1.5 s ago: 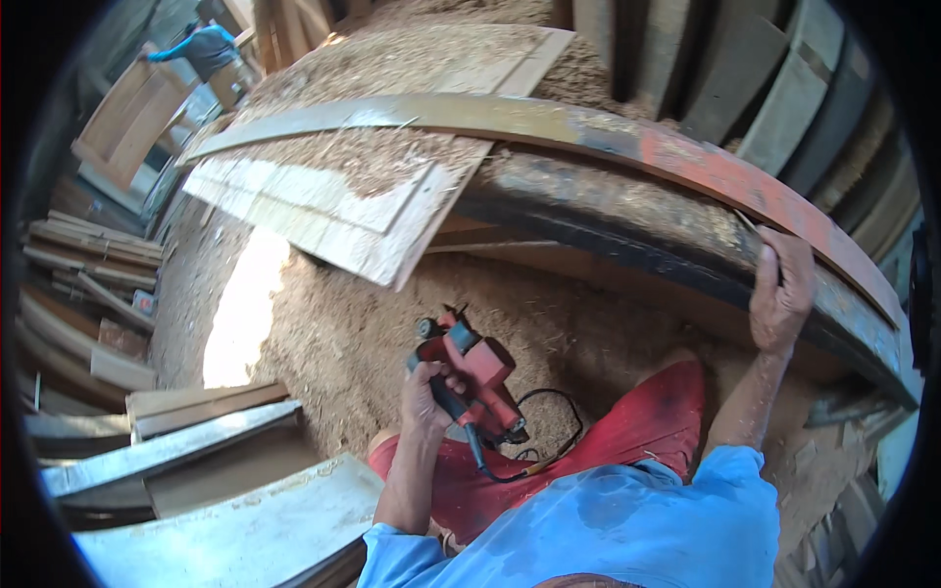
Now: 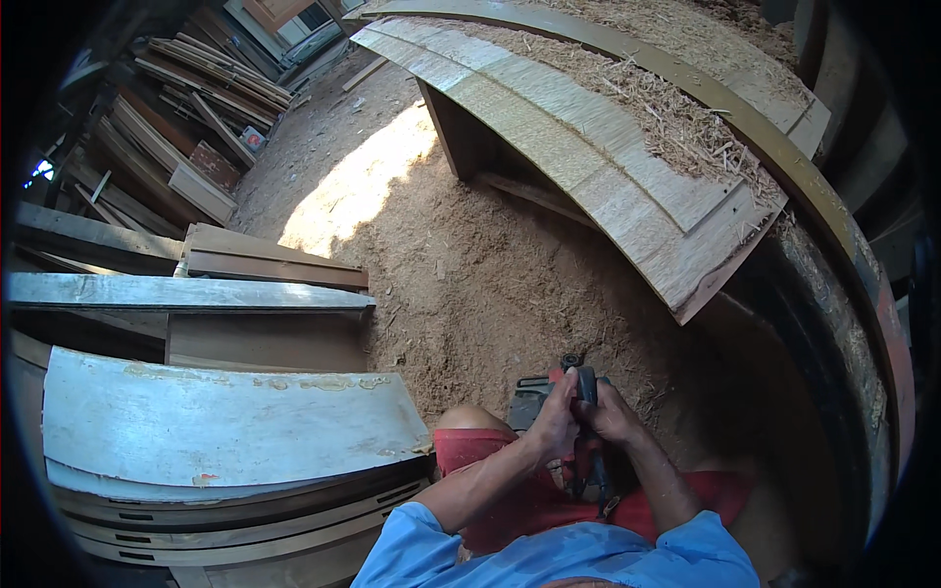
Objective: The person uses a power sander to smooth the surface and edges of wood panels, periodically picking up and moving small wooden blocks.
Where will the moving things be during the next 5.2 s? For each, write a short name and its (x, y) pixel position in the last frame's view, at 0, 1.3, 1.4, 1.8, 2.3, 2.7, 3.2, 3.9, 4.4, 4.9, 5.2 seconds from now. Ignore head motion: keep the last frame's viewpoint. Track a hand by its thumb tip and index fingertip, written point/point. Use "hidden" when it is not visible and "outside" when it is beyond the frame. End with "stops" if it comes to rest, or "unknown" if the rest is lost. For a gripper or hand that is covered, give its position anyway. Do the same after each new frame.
red and teal electric planer: (566, 426) (518, 286) (544, 293) (614, 333) (586, 256) (442, 94) (541, 173) (501, 145) (388, 57) (493, 142) (442, 103)
left hand: (567, 368)/(600, 378) (520, 427)/(452, 375) (546, 447)/(466, 382) (603, 449)/(526, 398) (580, 356)/(523, 318) (436, 145)/(432, 141) (524, 259)/(496, 239) (491, 227)/(459, 214) (381, 89)/(385, 92) (487, 221)/(449, 219) (437, 157)/(423, 170)
right hand: (573, 407)/(566, 389) (394, 240)/(512, 338) (433, 212)/(540, 345) (696, 354)/(639, 361) (584, 190)/(614, 272) (398, 52)/(447, 105) (498, 111)/(550, 187) (431, 72)/(499, 158) (352, 31)/(386, 66) (421, 67)/(477, 130) (383, 51)/(439, 104)

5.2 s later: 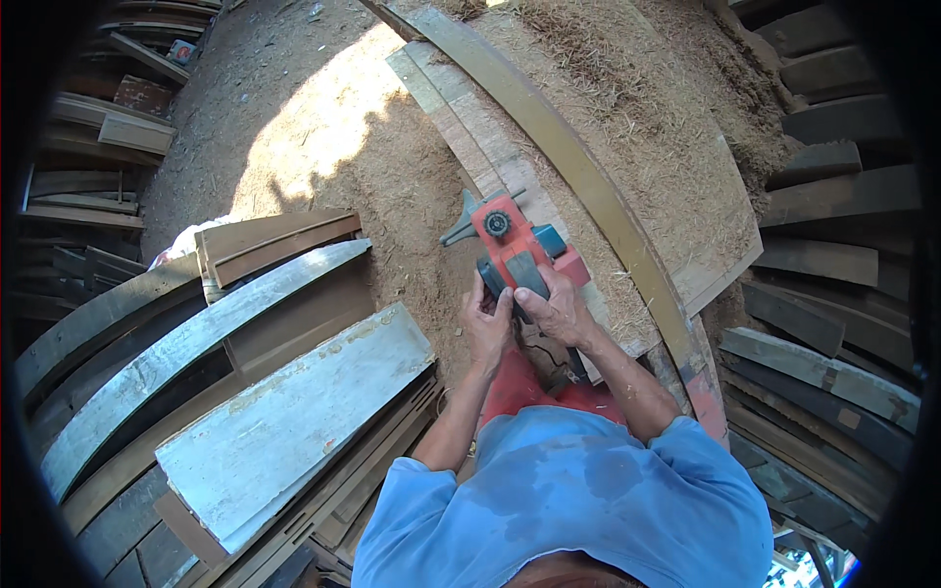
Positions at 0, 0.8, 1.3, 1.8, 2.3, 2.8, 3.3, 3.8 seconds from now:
red and teal electric planer: (519, 262) (592, 236) (677, 315) (651, 372) (598, 391) (580, 375) (530, 275) (579, 364)
left hand: (510, 289)/(487, 267) (513, 211)/(512, 213) (591, 334)/(589, 336) (582, 369)/(573, 355) (577, 413)/(544, 387) (570, 387)/(552, 366) (516, 289)/(514, 280) (559, 375)/(550, 358)
right hand: (518, 292)/(525, 283) (675, 274)/(627, 243) (735, 337)/(701, 308) (687, 389)/(662, 363) (617, 437)/(606, 413) (591, 419)/(587, 394) (528, 305)/(534, 296) (582, 402)/(578, 378)

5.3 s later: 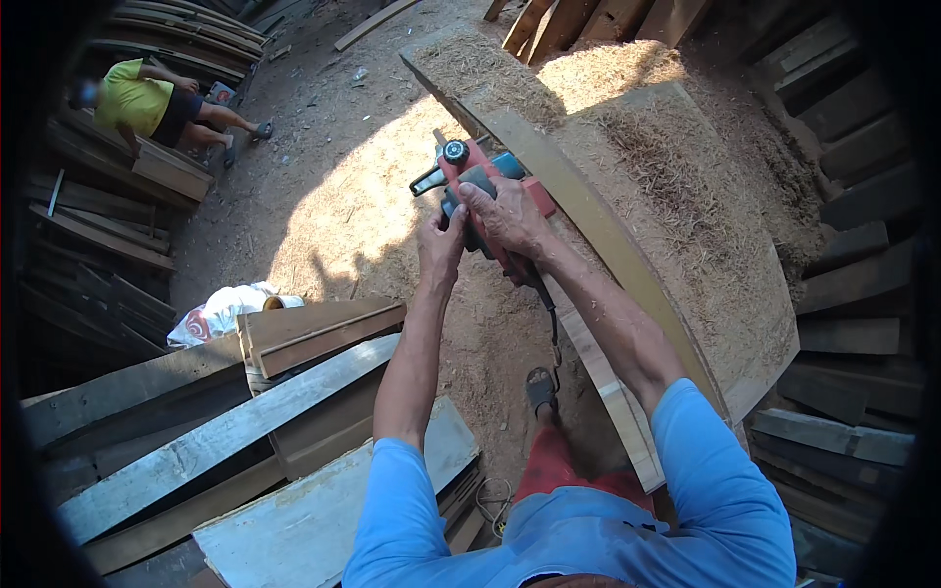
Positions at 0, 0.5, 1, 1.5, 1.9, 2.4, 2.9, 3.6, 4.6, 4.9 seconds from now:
red and teal electric planer: (482, 194) (485, 274) (585, 463) (652, 490) (648, 486) (649, 487) (650, 487) (650, 487) hidden hidden
large wooden panel: (654, 265) (654, 265) (654, 265) (654, 265) (654, 265) (654, 265) (654, 265) (679, 262) (671, 304) (663, 295)
long yellow and red painted plank: (676, 338) (676, 338) (676, 338) (676, 338) (676, 338) (676, 338) (676, 338) (676, 338) (690, 383) (699, 348)
left hand: (463, 208)/(466, 211) (377, 246)/(360, 235) (554, 302)/(553, 301) (514, 293)/(514, 295) (496, 269)/(499, 262) (520, 280)/(514, 267) (512, 287)/(508, 285) (530, 278)/(538, 276) (616, 432)/(614, 422) (628, 434)/(623, 426)
right hand: (459, 191)/(481, 184) (473, 292)/(488, 291) (548, 480)/(557, 464) (621, 495)/(628, 484) (631, 475)/(645, 468) (626, 472)/(638, 468) (607, 481)/(607, 477) (644, 437)/(632, 435) (709, 466)/(737, 440) (727, 439)/(745, 414)

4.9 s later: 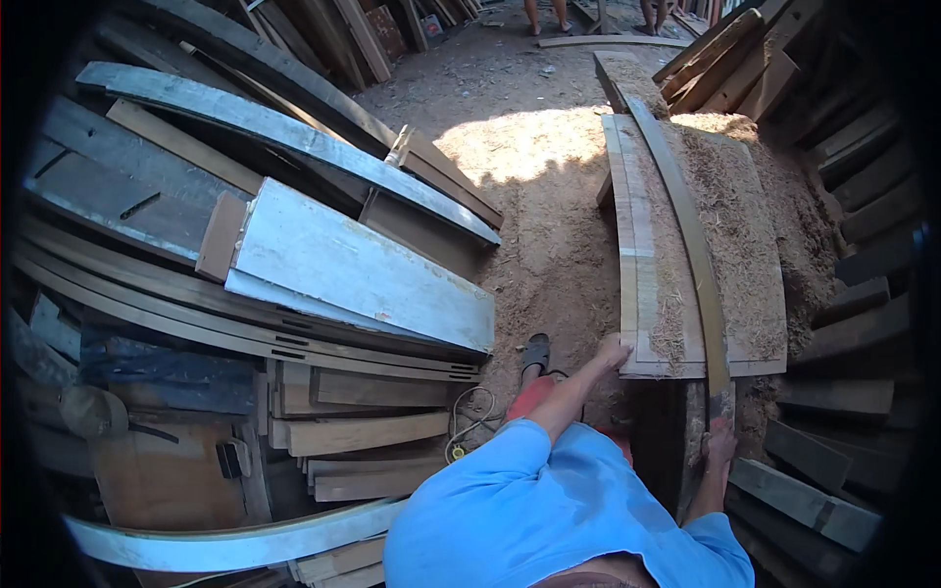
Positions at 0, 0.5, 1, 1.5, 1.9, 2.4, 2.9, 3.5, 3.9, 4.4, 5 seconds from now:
small grooved brown wooden block: (221, 237) (221, 237) (240, 224) (258, 207) (461, 239) (602, 342) (606, 249) (591, 153) (599, 169) (589, 178) (589, 369)
left hand: (637, 348)/(635, 343) (509, 340)/(504, 338) (241, 244)/(211, 241) (256, 240)/(266, 227) (457, 260)/(468, 241) (603, 352)/(597, 340) (610, 249)/(603, 249) (597, 149)/(592, 154) (602, 162)/(598, 163) (595, 168)/(590, 172) (598, 370)/(588, 363)
right hand: (711, 438)/(735, 420) (681, 358)/(699, 339) (666, 341)/(683, 324) (665, 345)/(681, 330) (662, 324)/(676, 312) (697, 281)/(720, 276) (691, 285)/(717, 279) (687, 289)/(714, 282) (688, 287)/(716, 280) (685, 283)/(713, 276) (686, 270)/(712, 268)

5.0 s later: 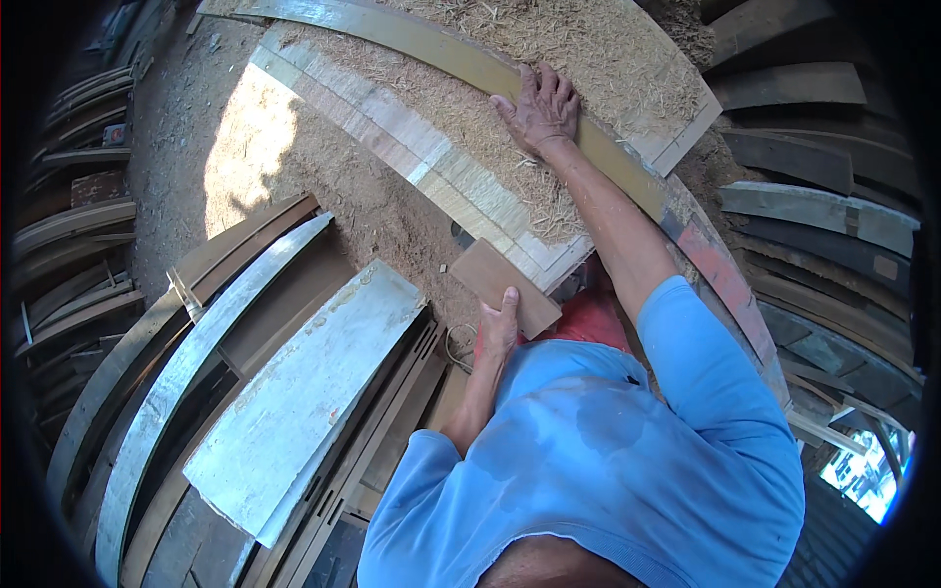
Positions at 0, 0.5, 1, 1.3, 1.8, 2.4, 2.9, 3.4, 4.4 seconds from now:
large wooden panel: (500, 81) (500, 81) (500, 81) (500, 81) (500, 81) (500, 81) (500, 81) (500, 81) (493, 54)
small grooved brown wooden block: (504, 288) (509, 318) (601, 280) (677, 319) (547, 259) (223, 528) (221, 529) (229, 534) hidden
long yellow and red painted plank: (595, 144) (595, 144) (595, 144) (595, 144) (595, 144) (595, 144) (595, 144) (595, 144) (589, 165)
left hand: (513, 288)/(497, 276) (514, 325)/(503, 307) (606, 300)/(596, 277) (639, 281)/(635, 260) (557, 299)/(537, 267) (241, 531)/(232, 541) (229, 527)/(218, 540) (325, 277)/(284, 268) (384, 126)/(386, 122)
right hand: (497, 100)/(525, 65) (573, 201)/(592, 170) (616, 296)/(595, 285) (684, 334)/(668, 334) (587, 282)/(574, 255) (544, 191)/(556, 148) (536, 190)/(551, 147) (605, 228)/(627, 196) (661, 254)/(679, 221)

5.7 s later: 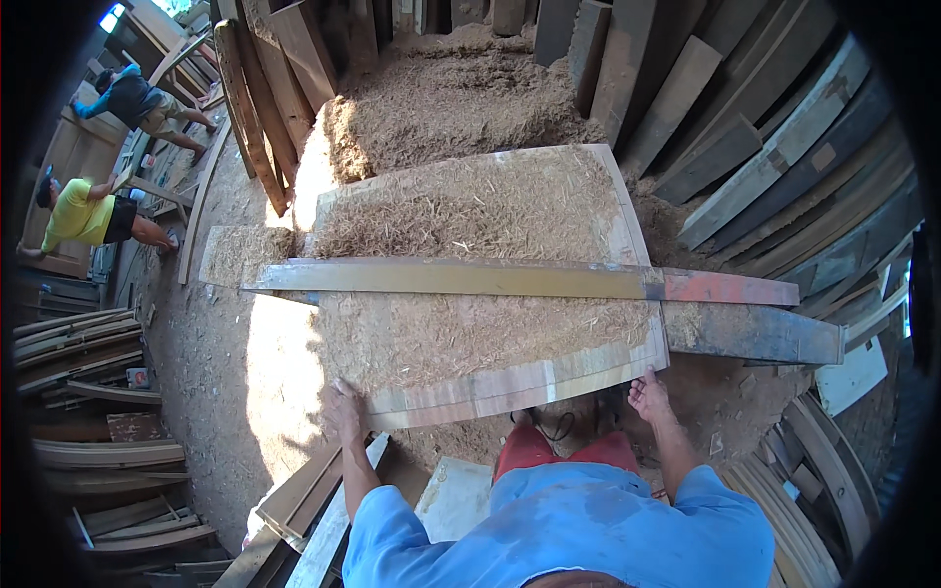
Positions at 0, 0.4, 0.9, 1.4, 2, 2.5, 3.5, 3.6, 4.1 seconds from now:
large wooden panel: (478, 279) (474, 294) (481, 339) (420, 337) (402, 316) (398, 287) (438, 220) (437, 230) (455, 233)
long yellow and red painted plank: (581, 281) (581, 281) (581, 281) (581, 281) (581, 281) (543, 275) (533, 315) (533, 315) (548, 331)
left hand: (339, 381)/(335, 392) (350, 374)/(348, 388) (410, 451)/(413, 448) (399, 466)/(406, 459) (414, 447)/(410, 440) (421, 406)/(422, 404) (425, 384)/(430, 386) (426, 382)/(428, 383) (414, 390)/(418, 385)
right hand: (649, 363)/(639, 379) (630, 364)/(615, 380) (608, 394)/(593, 395) (561, 344)/(553, 344) (520, 376)/(524, 383) (573, 298)/(578, 250) (565, 335)/(578, 288) (568, 332)/(582, 284) (601, 404)/(605, 398)

